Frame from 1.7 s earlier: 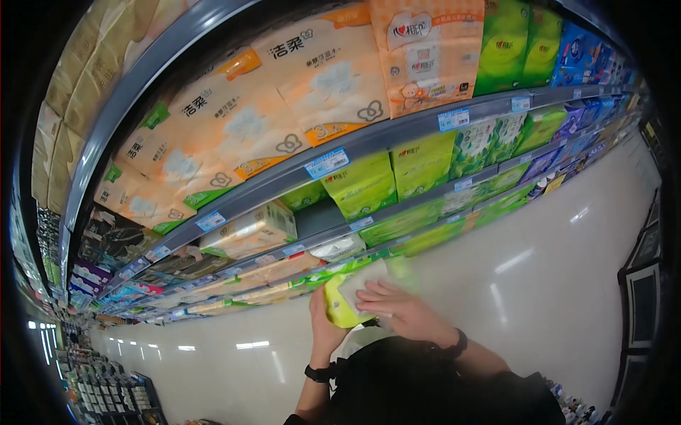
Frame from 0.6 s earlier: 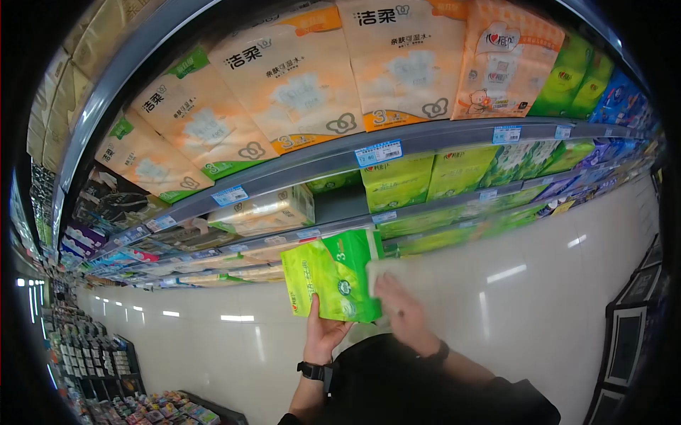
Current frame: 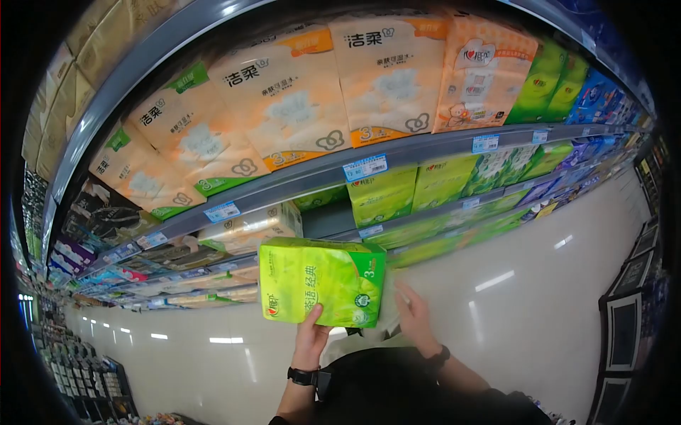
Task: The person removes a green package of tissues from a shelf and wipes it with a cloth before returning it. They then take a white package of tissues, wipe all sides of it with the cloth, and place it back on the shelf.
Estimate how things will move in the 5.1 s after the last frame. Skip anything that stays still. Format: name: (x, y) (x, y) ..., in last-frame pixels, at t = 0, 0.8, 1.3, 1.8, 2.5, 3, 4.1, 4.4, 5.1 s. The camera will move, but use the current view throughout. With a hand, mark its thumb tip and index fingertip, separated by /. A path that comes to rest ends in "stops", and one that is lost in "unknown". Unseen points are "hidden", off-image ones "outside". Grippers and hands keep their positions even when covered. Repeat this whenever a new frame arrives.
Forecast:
green tissue package: (321, 283) (332, 264) (331, 242) (326, 214) (316, 216) stops
light gray cloth: (392, 308) (383, 298) (376, 262) (358, 249) (367, 253) (327, 261) (175, 286) (170, 280) (264, 261)
left hand: (318, 307)/(318, 293) (305, 276)/(293, 252) (298, 249)/(284, 229) (295, 230)/(285, 221) (310, 238)/(284, 217) (288, 274)/(275, 248) (253, 318)/(254, 302) (252, 316)/(253, 300) (216, 266)/(198, 248)
right hand: (397, 298)/(395, 284) (380, 264)/(373, 265) (378, 237)/(370, 235) (366, 225)/(359, 220) (377, 241)/(371, 237) (304, 290)/(290, 274) (159, 350)/(151, 296) (162, 324)/(123, 323) (266, 270)/(269, 239)

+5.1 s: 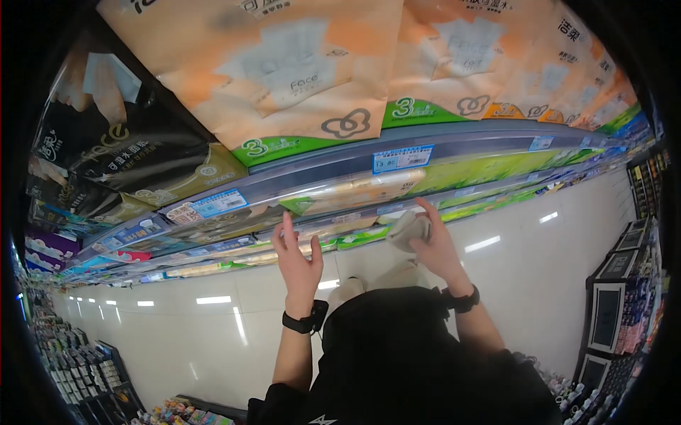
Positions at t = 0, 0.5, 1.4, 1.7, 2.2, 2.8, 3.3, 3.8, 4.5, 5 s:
white and peach tissue package: (354, 192) (354, 202) (366, 228) (379, 238) (371, 271) (317, 264) hidden hidden hidden hidden
light gray cloth: (409, 229) (408, 220) (427, 252) (443, 267) (435, 251) (392, 294) (416, 251) (390, 271) (444, 348) (481, 340)
left hand: (314, 238)/(285, 213) (310, 236)/(298, 216) (300, 260)/(296, 244) (315, 281)/(305, 256) (331, 322)/(337, 281) unknown
right hand: (413, 241)/(418, 199) (415, 228)/(419, 216) (420, 258)/(419, 241) (446, 269)/(445, 253) (445, 244)/(447, 223) (398, 284)/(389, 269) (421, 275)/(422, 257) (411, 298)/(387, 284) (466, 350)/(450, 370) (499, 341)/(489, 362)

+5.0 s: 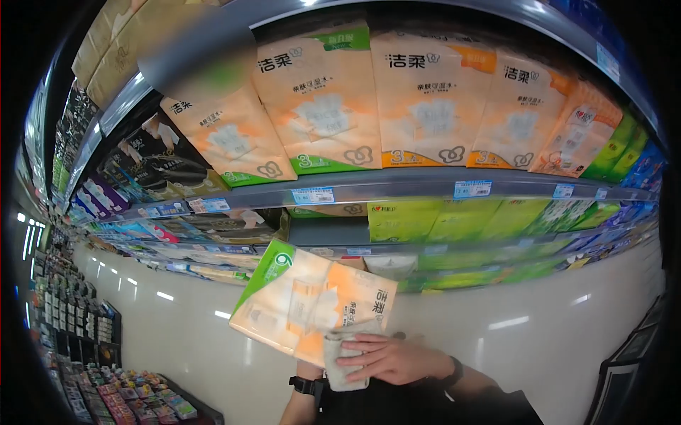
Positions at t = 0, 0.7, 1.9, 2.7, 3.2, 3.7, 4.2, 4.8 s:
white and peach tissue package: hidden hidden (280, 303) (283, 302) (267, 301) (265, 304) (259, 304) (279, 311)
light gray cloth: (349, 356) (334, 277) (249, 284) (241, 340) (320, 280) (312, 289) (329, 294) (334, 277)
right hand: (374, 370)/(348, 380) (338, 304)/(319, 287) (268, 310)/(243, 303) (267, 357)/(235, 356) (326, 302)/(316, 283) (315, 301)/(309, 287) (344, 317)/(335, 298) (356, 297)/(345, 279)

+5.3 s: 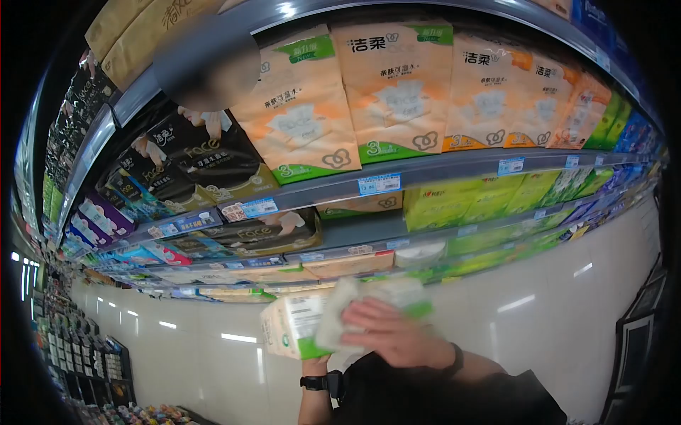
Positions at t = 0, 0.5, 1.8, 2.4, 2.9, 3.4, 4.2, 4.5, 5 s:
white and peach tissue package: (340, 317) (337, 335) (327, 309) (348, 296) (338, 297) (322, 296) (332, 286) (329, 296) (334, 298)
light gray cloth: (344, 314) (358, 314) (353, 318) (429, 255) (413, 268) (364, 316) (335, 346) (371, 269) (364, 278)
left hand: (318, 336)/(319, 319) (316, 331)/(314, 314) (324, 337)/(316, 323) (314, 362)/(319, 343) (288, 336)/(305, 311) (277, 335)/(293, 309) (292, 333)/(314, 310) (295, 343)/(314, 317) (316, 345)/(327, 317)
right hand: (372, 335)/(345, 328) (386, 328)/(365, 320) (375, 336)/(352, 338) (440, 269)/(430, 251) (421, 285)/(411, 271) (388, 339)/(366, 341) (360, 358)/(335, 357) (387, 296)/(372, 277) (378, 306)/(360, 290)

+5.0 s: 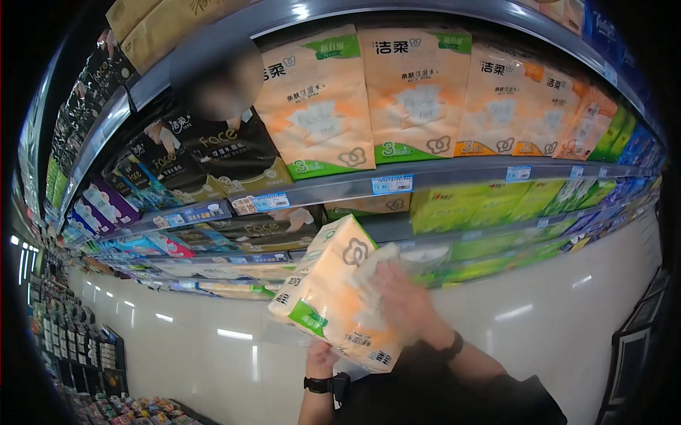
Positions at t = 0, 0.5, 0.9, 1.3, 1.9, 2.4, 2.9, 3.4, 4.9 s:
white and peach tissue package: (340, 295) (345, 294) (349, 294) (348, 293) (355, 287) (359, 286) (363, 293) (355, 291) (337, 294)
light gray cloth: (373, 276) (351, 284) (372, 250) (376, 243) (411, 258) (409, 245) (384, 259) (421, 247) (360, 345)
left hand: (321, 342)/(333, 314) (334, 343)/(340, 320) (335, 344)/(340, 319) (335, 344)/(336, 314) (337, 324)/(326, 303) (358, 336)/(331, 308) (359, 333)/(325, 304) (347, 333)/(318, 306) (303, 311)/(323, 300)
right hand: (385, 304)/(369, 288) (368, 316)/(345, 306) (382, 291)/(365, 275) (393, 275)/(378, 255) (412, 266)/(403, 255) (427, 271)/(417, 253) (406, 275)/(389, 264) (426, 261)/(417, 249) (384, 356)/(360, 362)

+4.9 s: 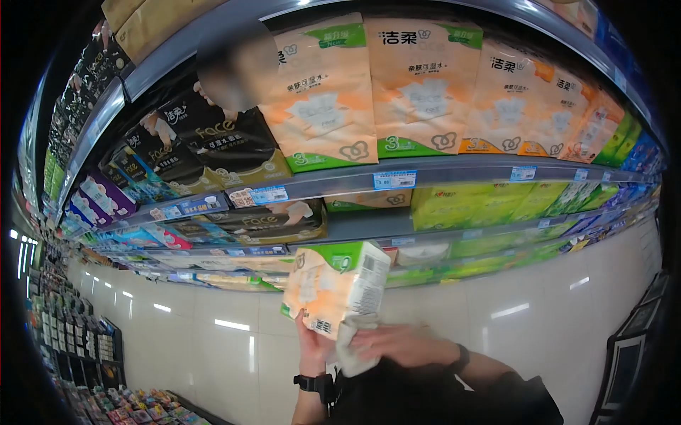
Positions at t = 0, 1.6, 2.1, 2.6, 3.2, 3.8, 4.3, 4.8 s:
white and peach tissue package: (335, 290) hidden (412, 330) (392, 290) (372, 294) stops
light gray cloth: (358, 344) hidden hidden hidden (427, 260) (333, 328) (340, 306) (355, 290)
left hand: (301, 307)/(321, 295) (380, 378)/(370, 305) (353, 389)/(322, 326) (366, 351)/(348, 315) (355, 345)/(323, 315) (348, 340)/(315, 313) stops

